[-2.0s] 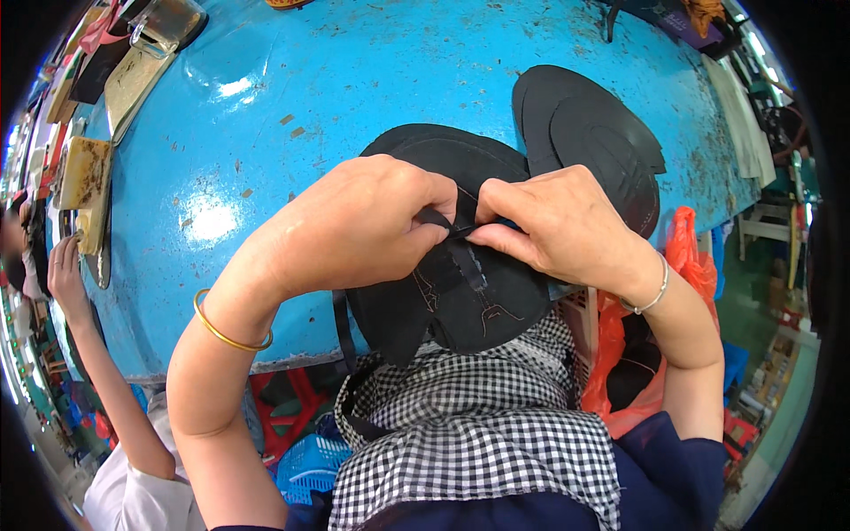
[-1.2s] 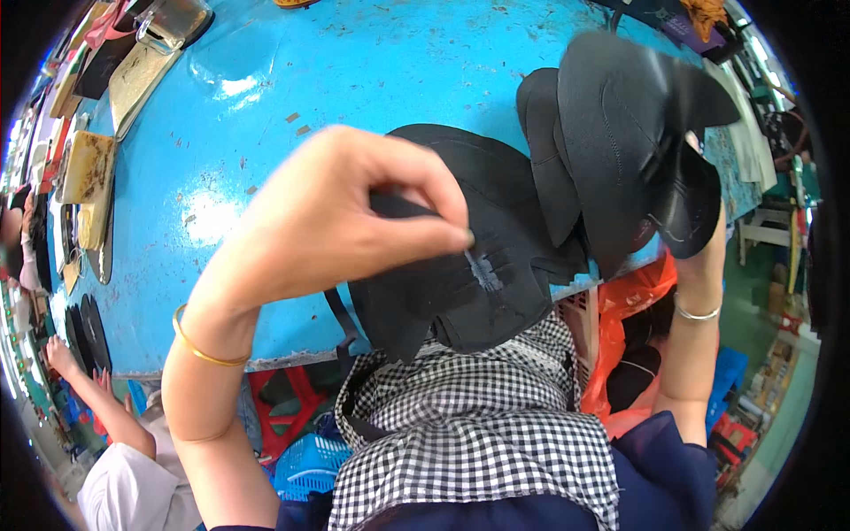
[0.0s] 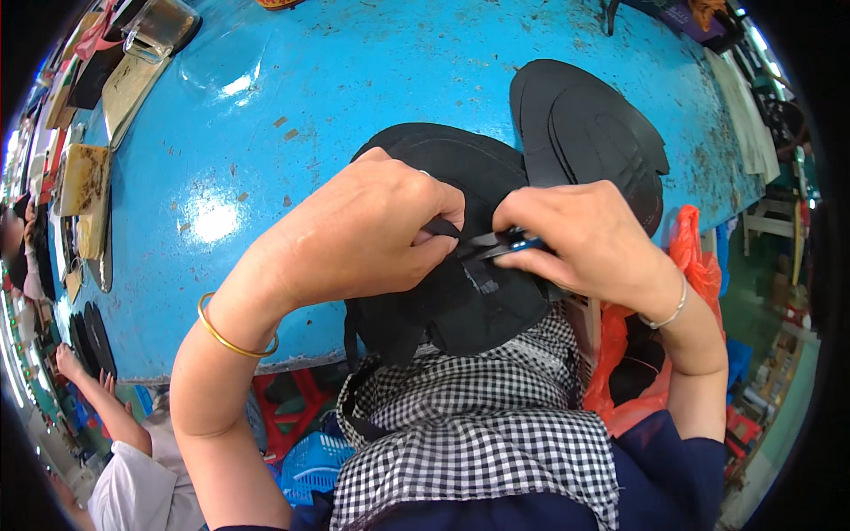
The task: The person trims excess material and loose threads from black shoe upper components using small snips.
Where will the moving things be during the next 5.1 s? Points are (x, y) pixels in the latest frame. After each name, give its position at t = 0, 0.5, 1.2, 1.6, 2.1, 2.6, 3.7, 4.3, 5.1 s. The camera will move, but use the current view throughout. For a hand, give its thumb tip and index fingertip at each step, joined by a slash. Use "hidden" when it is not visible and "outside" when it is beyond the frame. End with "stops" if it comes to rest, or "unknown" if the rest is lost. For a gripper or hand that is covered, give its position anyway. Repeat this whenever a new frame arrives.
blue-handled thread snips: (505, 244) (500, 267) (702, 137) (587, 260) (490, 264) (473, 236) (719, 158) (507, 282) (482, 224)
long black tape strip: (444, 230) (393, 170) (438, 247) (456, 255) (440, 227) (436, 223) (448, 247) (427, 220) (421, 214)
black shoe upper: (471, 269) (471, 269) (640, 155) (604, 144) (604, 144) (604, 144) hidden hidden hidden
left hand: (437, 234)/(436, 226) (406, 188)/(405, 178) (453, 270)/(452, 259) (460, 272)/(452, 255) (438, 243)/(433, 227) (431, 237)/(434, 224) (454, 271)/(450, 260) (431, 240)/(422, 223) (425, 231)/(422, 213)
right hand: (510, 247)/(518, 226) (500, 266)/(504, 240) (713, 166)/(700, 136) (590, 254)/(591, 240) (521, 268)/(523, 260) (484, 249)/(500, 220) (709, 165)/(696, 151) (529, 268)/(533, 260) (484, 242)/(502, 212)

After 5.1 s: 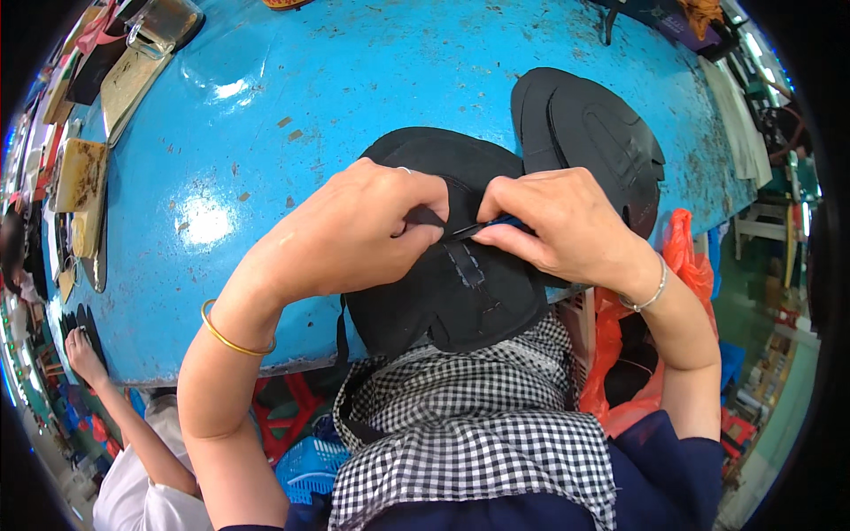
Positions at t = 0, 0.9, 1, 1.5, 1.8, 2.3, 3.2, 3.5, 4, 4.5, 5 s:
blue-handled thread snips: (483, 227) (689, 159) (705, 154) (498, 274) (490, 265) (478, 232) (682, 184) (716, 178) (530, 280) (504, 250) (501, 229)
long black tape strip: (424, 216) (386, 209) (436, 247) (448, 237) (433, 220) (436, 219) (364, 214) (460, 242) (482, 244) (474, 220) (474, 216)
black shoe upper: (460, 263) (635, 143) (596, 155) (596, 155) (596, 155) (596, 155) hidden hidden hidden hidden hidden
black shoe upper: hidden (487, 254) (487, 254) (487, 254) (487, 254) (487, 254) (650, 140) (616, 149) stops
left hand: (428, 233)/(425, 216) (438, 235)/(425, 225) (453, 271)/(451, 260) (446, 242)/(438, 222) (436, 239)/(431, 224) (432, 235)/(435, 216) (409, 218)/(418, 207) (468, 260)/(466, 248) (481, 259)/(474, 238) (468, 229)/(469, 215) (465, 226)/(469, 210)
right hand: (485, 244)/(502, 215) (690, 172)/(676, 145) (699, 166)/(689, 150) (533, 273)/(535, 265) (524, 259)/(523, 254) (478, 250)/(502, 222) (675, 197)/(663, 158) (706, 190)/(695, 173) (543, 282)/(550, 271) (536, 254)/(537, 243) (508, 242)/(530, 216)

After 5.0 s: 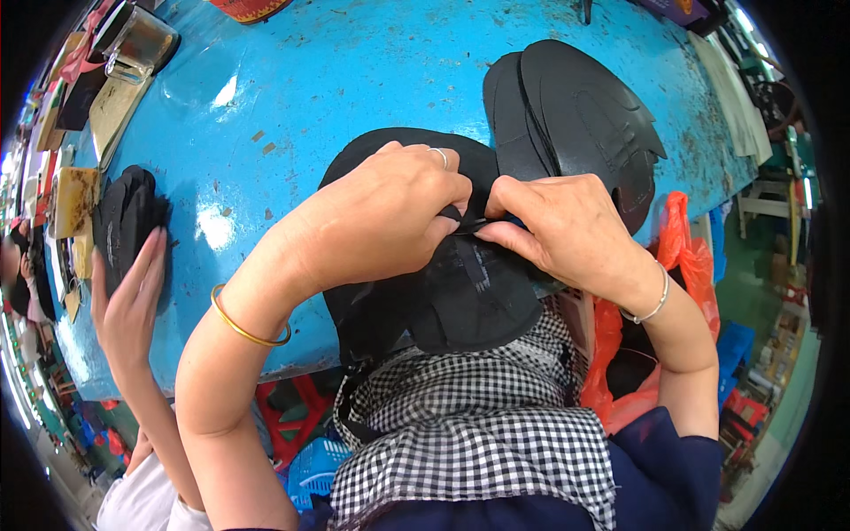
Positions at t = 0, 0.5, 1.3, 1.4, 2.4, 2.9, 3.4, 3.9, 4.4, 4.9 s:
blue-handled thread snips: (478, 226) (478, 224) (422, 305) (412, 304) (567, 158) (561, 305) (631, 298) (528, 380) (524, 227) (480, 282)
long black tape strip: (450, 214) (428, 216) (311, 271) (308, 305) (264, 304) (391, 348) (410, 338) (412, 383) (424, 253) (434, 246)
black shoe upper: (465, 263) (465, 263) (465, 263) (465, 263) (610, 111) stops
left hand: (441, 225)/(444, 209) (427, 228)/(428, 209) (324, 273)/(326, 261) (320, 306)/(316, 299) (261, 303)/(267, 295) (377, 355)/(374, 354) (273, 368)/(280, 336) (449, 401)/(442, 382) (438, 280)/(431, 266) (434, 259)/(427, 239)
right hand: (487, 238)/(508, 210) (478, 234)/(502, 208) (462, 296)/(456, 268) (454, 283)/(453, 259) (560, 191)/(575, 143) (514, 328)/(515, 287) (564, 302)/(562, 302) (477, 386)/(473, 381) (513, 262)/(518, 207) (503, 277)/(508, 269)

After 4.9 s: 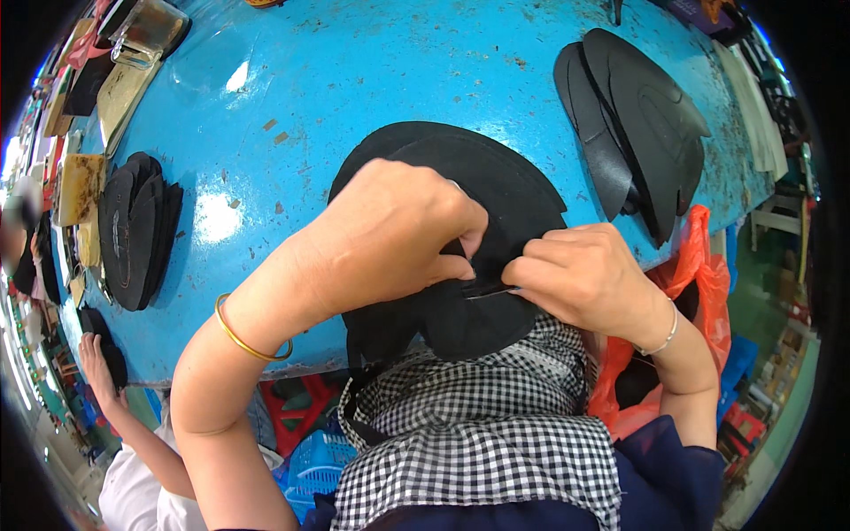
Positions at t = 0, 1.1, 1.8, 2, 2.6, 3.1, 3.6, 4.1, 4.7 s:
blue-handled thread snips: (499, 289) (489, 266) (725, 141) (717, 190) (501, 294) (514, 238) (465, 301) (709, 169) (514, 283)
long black tape strip: (454, 250) (424, 199) (418, 237) (456, 260) (442, 228) (445, 228) (384, 167) (383, 237) (456, 246)
black shoe upper: (491, 247) (491, 247) (645, 145) (628, 144) (628, 144) (628, 144) (628, 144) hidden hidden
black shoe upper: hidden hidden (490, 259) (490, 259) (490, 259) (490, 259) (490, 259) (631, 131) (621, 133)
left hand: (454, 264)/(447, 242) (432, 223)/(434, 211) (443, 262)/(440, 251) (455, 280)/(457, 266) (445, 246)/(441, 224) (434, 238)/(434, 227) (409, 181)/(405, 178) (425, 261)/(419, 251) (454, 259)/(447, 237)
right hand: (523, 285)/(530, 278) (490, 281)/(500, 243) (726, 158)/(717, 140) (704, 201)/(697, 176) (534, 286)/(536, 280) (509, 255)/(530, 229) (489, 289)/(482, 263) (681, 162)/(674, 144) (538, 280)/(539, 268)

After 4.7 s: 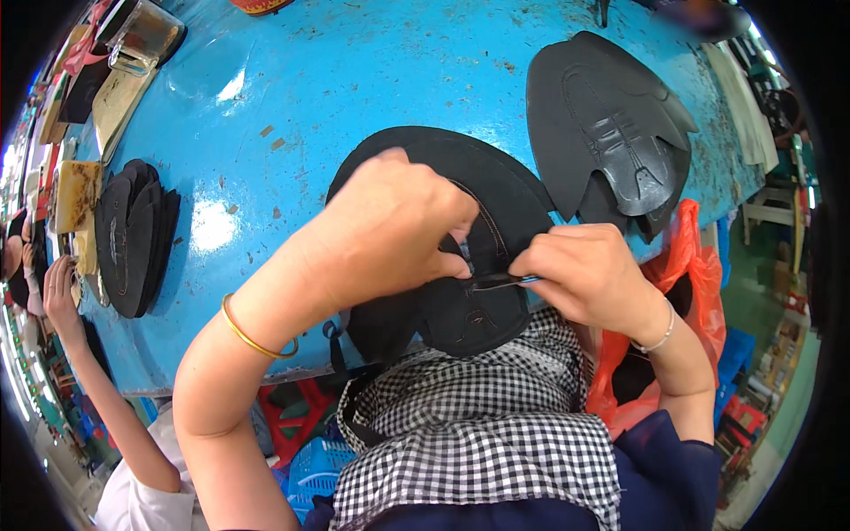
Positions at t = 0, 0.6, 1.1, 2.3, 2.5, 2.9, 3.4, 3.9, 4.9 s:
blue-handled thread snips: (507, 280) (497, 250) (498, 243) (518, 282) (498, 299) (490, 257) (509, 239) (526, 220) (478, 268)
long black tape strip: (450, 246) (439, 222) (406, 193) (457, 253) (440, 237) (447, 236) (427, 217) (285, 216) (392, 220)
black shoe upper: hidden hidden hidden (468, 269) (468, 269) (468, 269) (468, 269) (438, 252) (591, 137)
left hand: (448, 258)/(441, 237) (430, 236)/(429, 223) (414, 207)/(413, 199) (461, 271)/(455, 253) (443, 255)/(437, 233) (439, 243)/(437, 229) (433, 237)/(431, 224) (362, 209)/(361, 199) (399, 240)/(389, 220)
right hand: (531, 276)/(532, 265) (503, 255)/(515, 235) (494, 264)/(504, 236) (535, 283)/(543, 274) (535, 289)/(539, 282) (506, 269)/(513, 245) (504, 260)/(519, 235) (520, 230)/(523, 207) (496, 263)/(496, 254)

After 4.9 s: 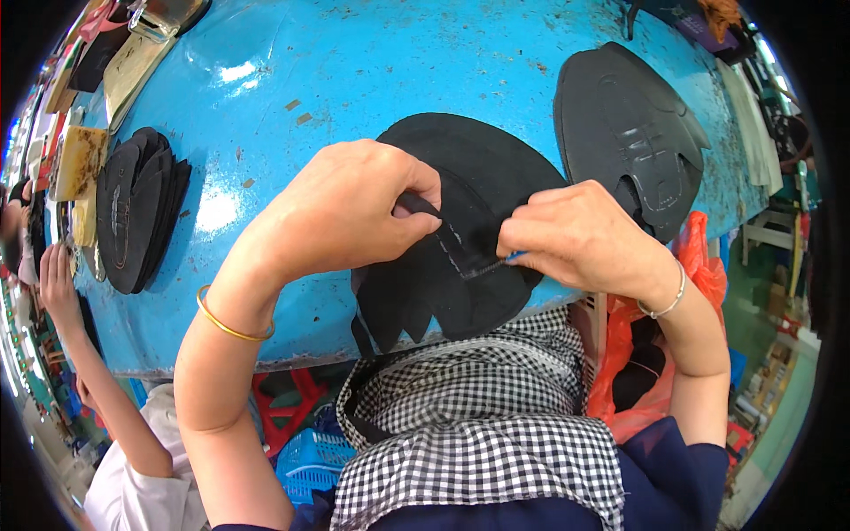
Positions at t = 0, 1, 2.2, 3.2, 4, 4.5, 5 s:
blue-handled thread snips: (502, 262) (425, 309) (502, 235) (502, 178) (555, 296) (459, 231) (476, 238)
long black tape strip: (418, 206) (359, 124) (457, 216) (430, 183) (375, 325) hidden hidden
black shoe upper: hidden hidden (476, 244) (476, 244) (464, 243) (450, 257) (436, 246)
left hand: (425, 226)/(414, 205) (339, 134)/(353, 134) (463, 223)/(449, 208) (435, 192)/(426, 177) (410, 309)/(405, 302) (411, 341)/(431, 308) (429, 319)/(467, 273)
right hand: (519, 257)/(522, 248) (464, 295)/(458, 270) (530, 231)/(530, 219) (498, 201)/(516, 171) (533, 292)/(522, 275) (472, 234)/(467, 217) (472, 252)/(482, 232)

